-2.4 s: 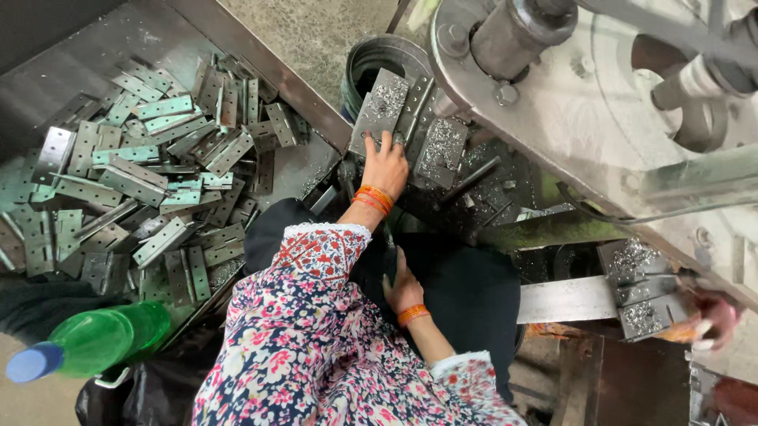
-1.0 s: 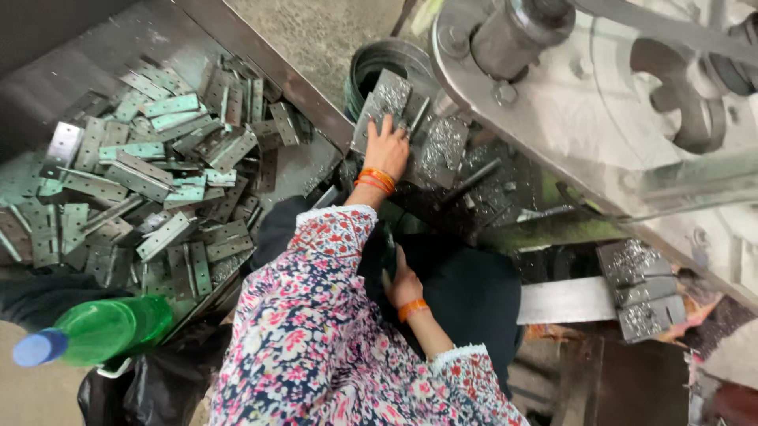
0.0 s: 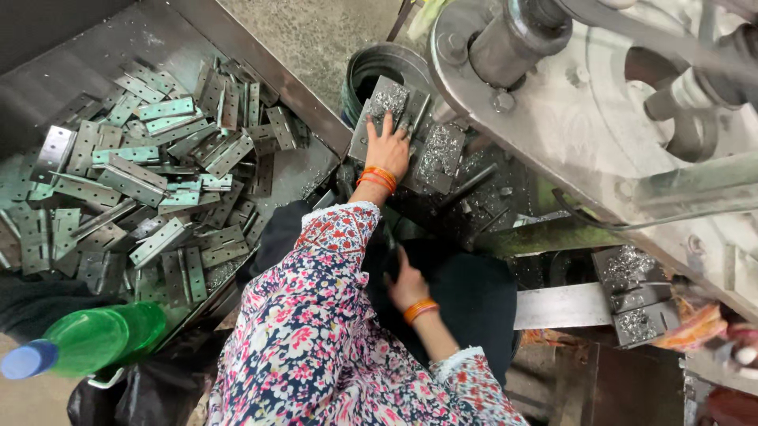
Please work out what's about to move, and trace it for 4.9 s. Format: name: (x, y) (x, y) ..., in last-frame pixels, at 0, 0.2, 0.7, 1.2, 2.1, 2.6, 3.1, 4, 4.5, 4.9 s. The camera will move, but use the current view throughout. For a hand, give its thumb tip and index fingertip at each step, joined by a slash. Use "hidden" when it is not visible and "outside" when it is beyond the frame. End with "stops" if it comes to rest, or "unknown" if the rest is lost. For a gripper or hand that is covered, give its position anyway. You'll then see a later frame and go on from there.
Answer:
steel butt hinge: (418, 116) (420, 117) (411, 130) (406, 153) (407, 154) (406, 146) (407, 140) (408, 127) (411, 122) (415, 116)
black cloth-wrapped lever handle: (384, 265) (380, 271) (397, 251) (399, 252) (401, 234) (401, 234) (383, 260) (392, 248) (390, 250) (379, 264)
left hand: (405, 145)/(407, 133) (404, 145)/(406, 132) (395, 166)/(393, 160) (391, 179)/(389, 172) (386, 144)/(385, 127) (394, 165)/(392, 159) (396, 163)/(396, 156) (398, 151)/(396, 149) (399, 143)/(396, 138) (397, 141)/(395, 136)
right hand: (386, 274)/(402, 244) (381, 279)/(399, 252) (396, 262)/(410, 229) (394, 258)/(409, 226) (423, 184)/(424, 171) (406, 228)/(417, 199) (385, 273)/(402, 238) (395, 260)/(410, 228) (392, 263)/(406, 230) (378, 271)/(394, 242)

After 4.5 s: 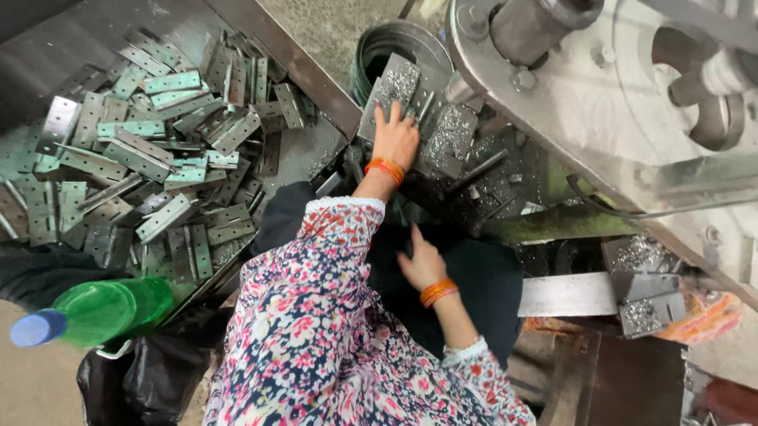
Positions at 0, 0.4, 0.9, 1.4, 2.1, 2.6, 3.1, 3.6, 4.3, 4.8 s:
steel butt hinge: (424, 112) (428, 106) (427, 96) (426, 99) (426, 99) (426, 99) hidden hidden hidden hidden
steel butt hinge: (236, 133) (236, 133) (236, 133) (236, 133) (226, 128) (363, 121) (424, 99) (423, 97) (424, 91) (429, 91)
black cloth-wrapped lever handle: (399, 243) (387, 257) (383, 257) (402, 237) (408, 250) (411, 252) (414, 242) (404, 240) (402, 234) (395, 246)
left hand: (411, 134)/(408, 129) (409, 132)/(407, 127) (414, 130)/(412, 117) (388, 132)/(381, 110) (240, 149)/(241, 140) (346, 124)/(346, 99) (401, 169)/(399, 153) (412, 147)/(407, 141) (406, 141)/(404, 136) (407, 136)/(404, 131)
right hand: (400, 256)/(415, 223) (385, 263)/(401, 235) (385, 264)/(402, 233) (402, 252)/(411, 216) (414, 256)/(407, 222) (414, 258)/(410, 223) (413, 250)/(414, 215) (402, 258)/(417, 216) (401, 250)/(416, 216) (393, 259)/(410, 223)

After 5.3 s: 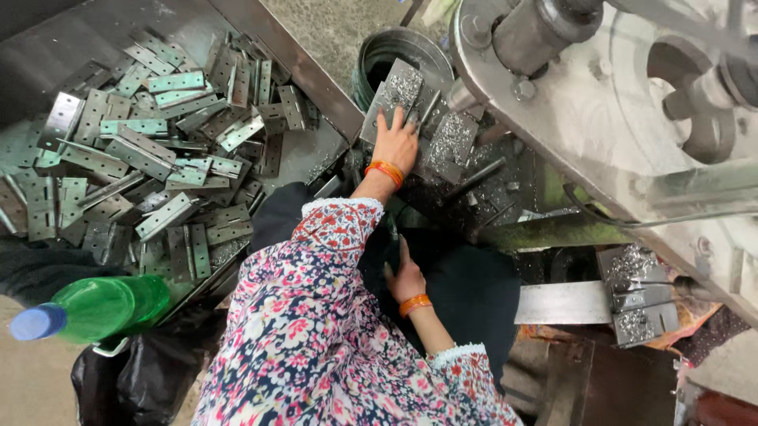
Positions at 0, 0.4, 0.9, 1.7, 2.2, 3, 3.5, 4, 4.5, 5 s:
steel butt hinge: (426, 112) (431, 109) (424, 116) (421, 154) (441, 145) (418, 134) (421, 124) (423, 120) (426, 118) (429, 104)
black cloth-wrapped lever handle: (386, 257) (389, 258) (400, 246) (403, 241) (409, 240) (399, 243) (399, 244) (386, 255) (383, 263) (388, 255)
left hand: (412, 145)/(411, 136) (418, 138)/(421, 120) (411, 147)/(411, 135) (411, 167)/(415, 158) (403, 135)/(405, 122) (406, 155)/(405, 151) (409, 146)/(406, 144) (410, 141)/(408, 138) (407, 142)/(406, 137) (417, 134)/(414, 123)
right hand: (385, 268)/(404, 238) (389, 268)/(406, 237) (398, 260)/(414, 229) (405, 241)/(420, 214) (453, 174)/(462, 163) (396, 258)/(413, 221) (399, 257)/(414, 223) (384, 270)/(405, 232) (381, 272)/(399, 238) (386, 262)/(404, 231)

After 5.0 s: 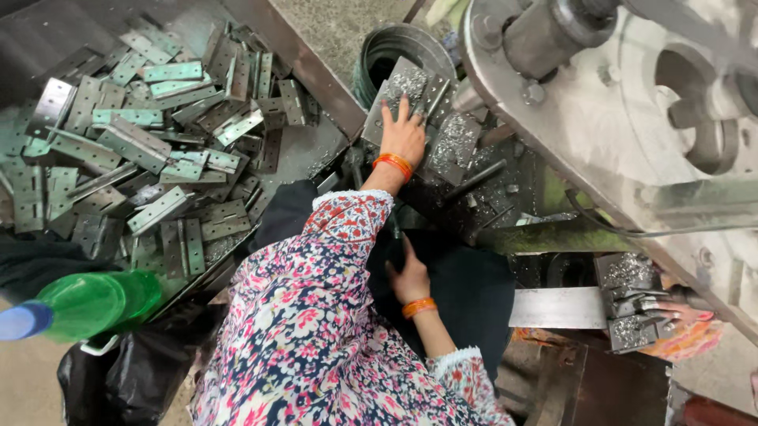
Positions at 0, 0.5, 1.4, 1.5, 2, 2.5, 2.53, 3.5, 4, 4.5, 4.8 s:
steel butt hinge: (160, 209) (160, 209) (160, 209) (160, 209) (160, 209) (160, 209) (160, 209) (242, 124) (432, 102) (423, 110) (429, 97)
black cloth-wrapped lever handle: (388, 256) (397, 250) (399, 249) (391, 254) (400, 252) (404, 255) (404, 255) (405, 252) (410, 252) (399, 248) (393, 247)
left hand: (421, 133)/(419, 121) (418, 142)/(415, 138) (422, 138)/(414, 134) (421, 138)/(414, 132) (400, 141)/(396, 113) (225, 199)/(220, 178) (220, 201)/(213, 180) (237, 164)/(241, 129) (408, 127)/(418, 104) (398, 158)/(398, 150) (408, 146)/(404, 143)
right hand: (387, 262)/(405, 231) (396, 260)/(413, 226) (396, 261)/(414, 225) (388, 268)/(408, 231) (394, 262)/(411, 226) (406, 260)/(406, 226) (406, 260)/(406, 227) (406, 258)/(405, 226) (406, 261)/(409, 228) (393, 264)/(413, 221) (389, 262)/(410, 223)

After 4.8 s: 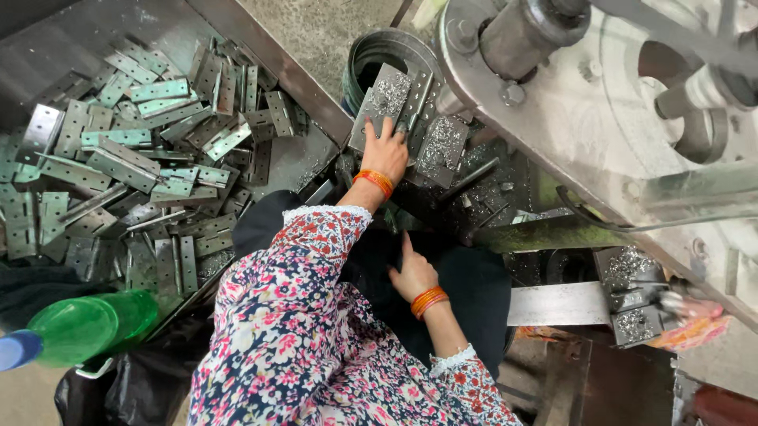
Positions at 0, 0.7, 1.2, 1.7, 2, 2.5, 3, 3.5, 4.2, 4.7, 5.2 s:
steel butt hinge: (419, 103) (419, 99) (422, 98) (422, 99) (418, 117) (419, 112) (420, 104) (420, 106) (407, 147) (406, 150) (403, 167)
black cloth-wrapped lever handle: (391, 254) (385, 254) (397, 241) (392, 250) (380, 266) (389, 254) (396, 242) (385, 258) (394, 243) stops
left hand: (401, 153)/(397, 150) (401, 154)/(397, 147) (401, 146)/(401, 138) (401, 142)/(402, 128) (404, 141)/(402, 138) (407, 138)/(403, 134) (408, 138)/(408, 122) (408, 133)/(409, 117) (391, 173)/(387, 167) (391, 169)/(391, 156) (398, 177)/(399, 167)
right hand: (388, 270)/(407, 230) (381, 270)/(400, 235) (396, 254)/(412, 222) (391, 263)/(408, 228) (376, 275)/(395, 241) (387, 265)/(403, 230) (395, 255)/(410, 222) (382, 270)/(401, 233) (391, 256)/(406, 222) (392, 254)/(406, 220) (401, 241)/(415, 214)

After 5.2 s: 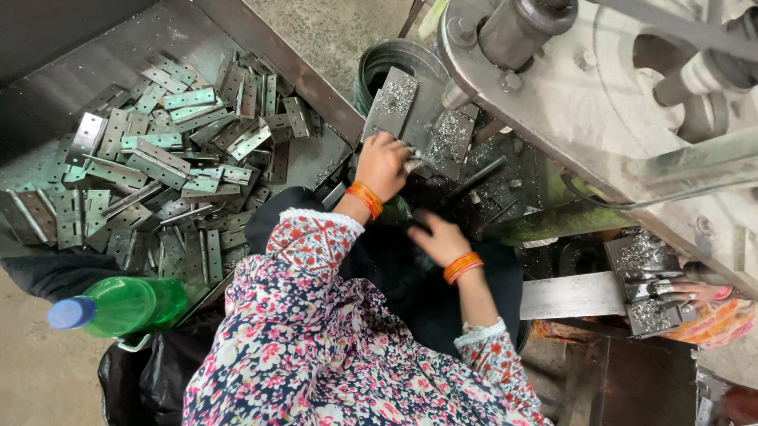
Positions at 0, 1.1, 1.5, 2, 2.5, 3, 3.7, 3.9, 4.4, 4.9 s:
steel butt hinge: (411, 155) (416, 131) (416, 126) (417, 121) (417, 112) (410, 122) (416, 115) (417, 117) (425, 107) hidden
steel butt hinge: (296, 117) (296, 117) (296, 117) (296, 117) (296, 117) (296, 117) (296, 117) (296, 117) (296, 117) (273, 117)
black cloth-wrapped lever handle: (410, 228) (406, 229) (393, 252) (388, 255) (387, 259) (387, 238) (387, 243) (381, 256) (406, 247) (390, 245)
left hand: (408, 166)/(408, 157) (405, 153)/(403, 150) (404, 152)/(403, 146) (404, 144)/(402, 141) (406, 133)/(405, 129) (398, 137)/(402, 125) (403, 138)/(404, 125) (406, 138)/(410, 123) (355, 128)/(351, 106) (283, 119)/(252, 107)
right hand: (412, 229)/(426, 204) (408, 245)/(424, 214) (390, 264)/(408, 231) (386, 262)/(404, 228) (384, 271)/(403, 236) (392, 255)/(408, 222) (390, 261)/(407, 227) (384, 272)/(402, 236) (409, 260)/(406, 223) (395, 261)/(388, 226)

